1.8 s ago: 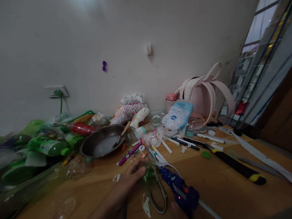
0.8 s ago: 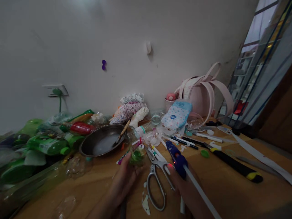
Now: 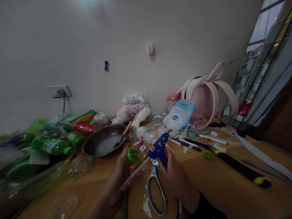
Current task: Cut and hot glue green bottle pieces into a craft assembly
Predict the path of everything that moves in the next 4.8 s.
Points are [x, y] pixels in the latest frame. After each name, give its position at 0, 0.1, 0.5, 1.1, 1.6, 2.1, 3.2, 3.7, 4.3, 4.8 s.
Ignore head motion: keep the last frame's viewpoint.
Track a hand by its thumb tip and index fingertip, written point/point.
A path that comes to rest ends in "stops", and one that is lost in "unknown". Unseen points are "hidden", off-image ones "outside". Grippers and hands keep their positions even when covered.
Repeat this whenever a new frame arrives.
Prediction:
blue hot glue gun: [160, 149] [158, 149] [156, 151] [157, 151] [161, 149] [162, 160] [160, 160] stops
left hand: [128, 148]/[143, 154] [127, 149]/[142, 156] [131, 150]/[138, 150] [129, 151]/[138, 167] [124, 148]/[139, 153] [134, 153]/[137, 145] [135, 154]/[136, 146] [134, 153]/[132, 143] [133, 151]/[133, 146] [139, 158]/[137, 149]
right hand: [160, 159]/[164, 147] [159, 160]/[162, 147] [159, 163]/[161, 148] [158, 161]/[161, 148] [160, 157]/[163, 146] [162, 170]/[157, 165] [160, 171]/[158, 167] [159, 171]/[156, 170] [158, 172]/[155, 171] [158, 170]/[156, 164]

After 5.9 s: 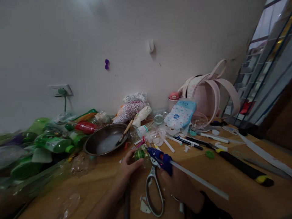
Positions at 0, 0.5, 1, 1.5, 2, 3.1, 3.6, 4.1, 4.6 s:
cut green bottle top: [140, 155] [139, 153] [141, 152] [140, 153] [138, 152] [140, 155] [140, 157] [140, 161] [145, 155]
left hand: [143, 158]/[140, 149] [144, 160]/[139, 147] [146, 163]/[140, 147] [144, 162]/[139, 148] [144, 159]/[136, 146] [144, 158]/[140, 148] [142, 156]/[140, 154] [138, 152]/[142, 160] [142, 158]/[140, 151]

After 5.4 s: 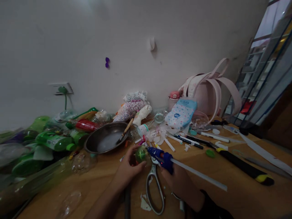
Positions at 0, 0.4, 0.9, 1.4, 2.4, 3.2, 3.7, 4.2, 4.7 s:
cut green bottle top: [141, 155] [140, 155] [139, 152] [140, 154] [139, 157] [140, 159] [139, 157] [138, 161] [138, 162]
left hand: [146, 162]/[141, 147] [144, 159]/[140, 150] [142, 154]/[138, 147] [142, 154]/[139, 149] [138, 149]/[140, 151] [137, 147]/[143, 163] [137, 147]/[143, 150] [134, 149]/[140, 164] [135, 150]/[140, 167]
right hand: [162, 167]/[159, 162] [162, 168]/[159, 164] [160, 169]/[158, 166] [161, 168]/[158, 166] [161, 169]/[161, 163] [161, 170]/[159, 165] [161, 168]/[159, 164] [161, 171]/[160, 164] [162, 174]/[159, 166]

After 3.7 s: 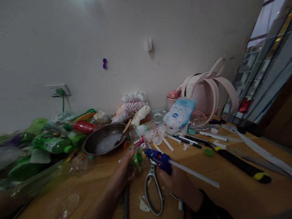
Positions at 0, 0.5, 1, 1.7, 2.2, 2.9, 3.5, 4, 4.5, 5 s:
blue hot glue gun: [160, 159] [159, 161] [159, 162] [160, 159] [161, 160] [178, 149] [190, 171] stops
cut green bottle top: [137, 158] [136, 161] [137, 163] [137, 161] [138, 157] [128, 149] [128, 150] [133, 146] stops
clear plastic bottle with pink neck ring: [153, 135] [153, 135] [153, 135] [153, 135] [153, 135] [153, 135] [153, 135] [153, 135] [154, 131] [177, 95]
left hand: [135, 148]/[141, 151] [132, 150]/[139, 165] [134, 151]/[138, 168] [137, 151]/[137, 157] [138, 154]/[133, 152] [123, 143]/[130, 149] [123, 143]/[131, 153] [130, 144]/[139, 147] stops
right hand: [159, 168]/[157, 164] [159, 171]/[158, 164] [161, 174]/[157, 166] [160, 169]/[157, 166] [160, 170]/[158, 167] [175, 155]/[173, 156] [186, 179]/[186, 171] [172, 133]/[173, 129] [155, 135]/[154, 128] [178, 91]/[176, 98]

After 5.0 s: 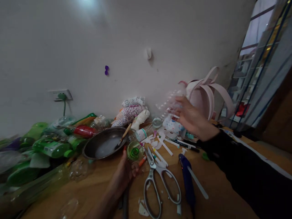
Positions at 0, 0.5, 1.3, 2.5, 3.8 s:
cut green bottle top: [135, 151] [132, 149] [128, 146] [117, 149] [116, 150]
clear plastic bottle with pink neck ring: [172, 103] [143, 143] [147, 142] [135, 155] [131, 162]
right hand: [174, 98]/[173, 104] [133, 157]/[151, 129] [142, 149]/[158, 134] [134, 166]/[137, 143] [126, 178]/[133, 151]

